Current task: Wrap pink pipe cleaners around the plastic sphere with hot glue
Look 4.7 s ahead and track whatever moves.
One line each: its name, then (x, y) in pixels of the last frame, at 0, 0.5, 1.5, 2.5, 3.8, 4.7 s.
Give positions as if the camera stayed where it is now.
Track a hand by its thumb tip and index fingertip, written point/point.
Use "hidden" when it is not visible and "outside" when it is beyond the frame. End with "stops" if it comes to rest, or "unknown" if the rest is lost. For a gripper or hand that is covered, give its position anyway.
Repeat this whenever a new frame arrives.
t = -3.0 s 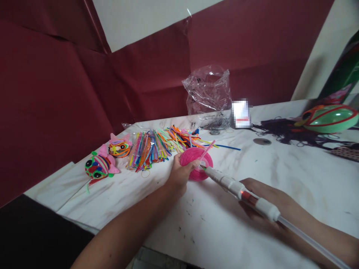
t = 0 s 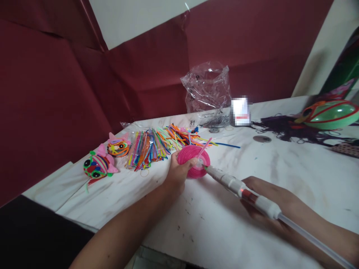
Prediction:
white hot glue gun: (248, 195) (250, 192) (247, 198) (249, 194) (250, 175) (259, 176)
left hand: (197, 158)/(184, 150) (198, 158)/(185, 150) (200, 159)/(186, 151) (199, 160)/(185, 150) (190, 154)/(182, 148) (199, 163)/(185, 147)
right hand: (246, 196)/(248, 205) (244, 191)/(245, 200) (245, 199)/(247, 210) (244, 193)/(239, 194) (262, 180)/(257, 181) (217, 159)/(209, 154)

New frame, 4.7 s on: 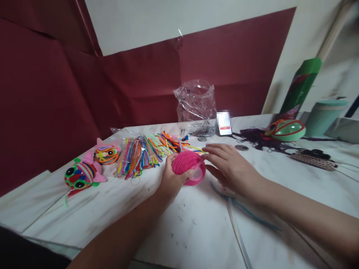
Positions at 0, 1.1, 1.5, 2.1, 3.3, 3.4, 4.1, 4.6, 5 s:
left hand: (193, 169)/(179, 155) (199, 173)/(179, 153) (199, 172)/(177, 153) (198, 170)/(178, 154) (199, 171)/(177, 154) stops
right hand: (209, 165)/(202, 161) (207, 171)/(206, 175) (208, 171)/(208, 176) (208, 170)/(205, 172) (209, 171)/(209, 178) (209, 171)/(209, 178) (207, 172)/(204, 175) (208, 173)/(208, 180) (207, 173)/(208, 179)

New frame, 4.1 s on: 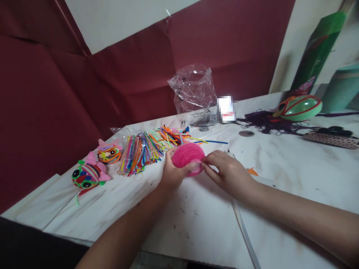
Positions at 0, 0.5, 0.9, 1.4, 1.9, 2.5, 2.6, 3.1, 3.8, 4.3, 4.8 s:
right hand: (204, 164)/(202, 167) (205, 164)/(207, 172) (205, 165)/(207, 171) (204, 163)/(206, 173) (203, 167)/(205, 175) (205, 163)/(205, 168) (204, 163)/(205, 168) (205, 165)/(205, 168) (206, 165)/(206, 170) (205, 165)/(205, 170) (205, 166)/(200, 167)

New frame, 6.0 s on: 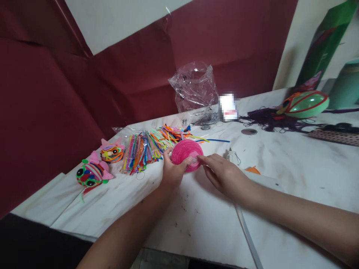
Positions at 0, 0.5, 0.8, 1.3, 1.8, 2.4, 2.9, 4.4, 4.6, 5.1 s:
sphere wrapped in pink pipe cleaners: (187, 155) (186, 155) (186, 155) (185, 155) (187, 156) (187, 156) (192, 158) stops
left hand: (190, 156)/(173, 148) (186, 154)/(174, 148) (186, 154)/(175, 148) (185, 154)/(174, 148) (190, 156)/(174, 149) (186, 154)/(176, 149) (195, 160)/(178, 149) (196, 160)/(183, 149) (196, 160)/(184, 150) (192, 157)/(183, 150)
right hand: (206, 167)/(196, 158) (208, 151)/(209, 157) (208, 147)/(213, 161) (213, 147)/(209, 143) (206, 166)/(193, 160) (207, 153)/(205, 157) (203, 159)/(204, 151) stops

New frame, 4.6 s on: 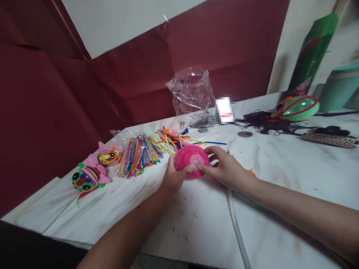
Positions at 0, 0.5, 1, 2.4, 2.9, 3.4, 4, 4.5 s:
left hand: (193, 163)/(181, 153) (190, 160)/(180, 153) (192, 161)/(181, 153) (186, 159)/(176, 152) (190, 163)/(176, 152) (191, 163)/(174, 151) stops
right hand: (198, 165)/(202, 155) (199, 164)/(200, 154) (199, 168)/(199, 156) (201, 163)/(198, 151) (206, 164)/(198, 162) (200, 160)/(195, 149) (205, 164)/(200, 164) (205, 167)/(202, 171)

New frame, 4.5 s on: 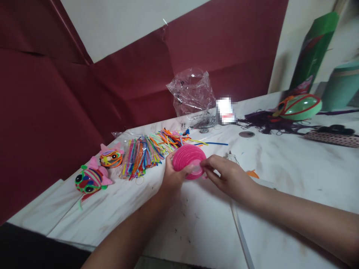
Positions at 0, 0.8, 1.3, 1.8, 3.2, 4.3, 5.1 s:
sphere wrapped in pink pipe cleaners: (189, 161) (191, 165) (180, 158) (179, 159) (174, 155) (182, 160) (183, 161)
white hot glue gun: (243, 173) (243, 173) (243, 173) (243, 173) (238, 173) (224, 179) (223, 183)
left hand: (193, 164)/(177, 151) (197, 166)/(180, 154) (176, 155)/(172, 149) (177, 156)/(172, 151) (174, 153)/(166, 147) (185, 159)/(172, 153) (186, 160)/(173, 153)
right hand: (206, 168)/(203, 172) (207, 171)/(202, 174) (218, 142)/(220, 149) (243, 130)/(252, 143) (254, 185)/(250, 180) (222, 186)/(228, 192) (223, 190)/(225, 193)

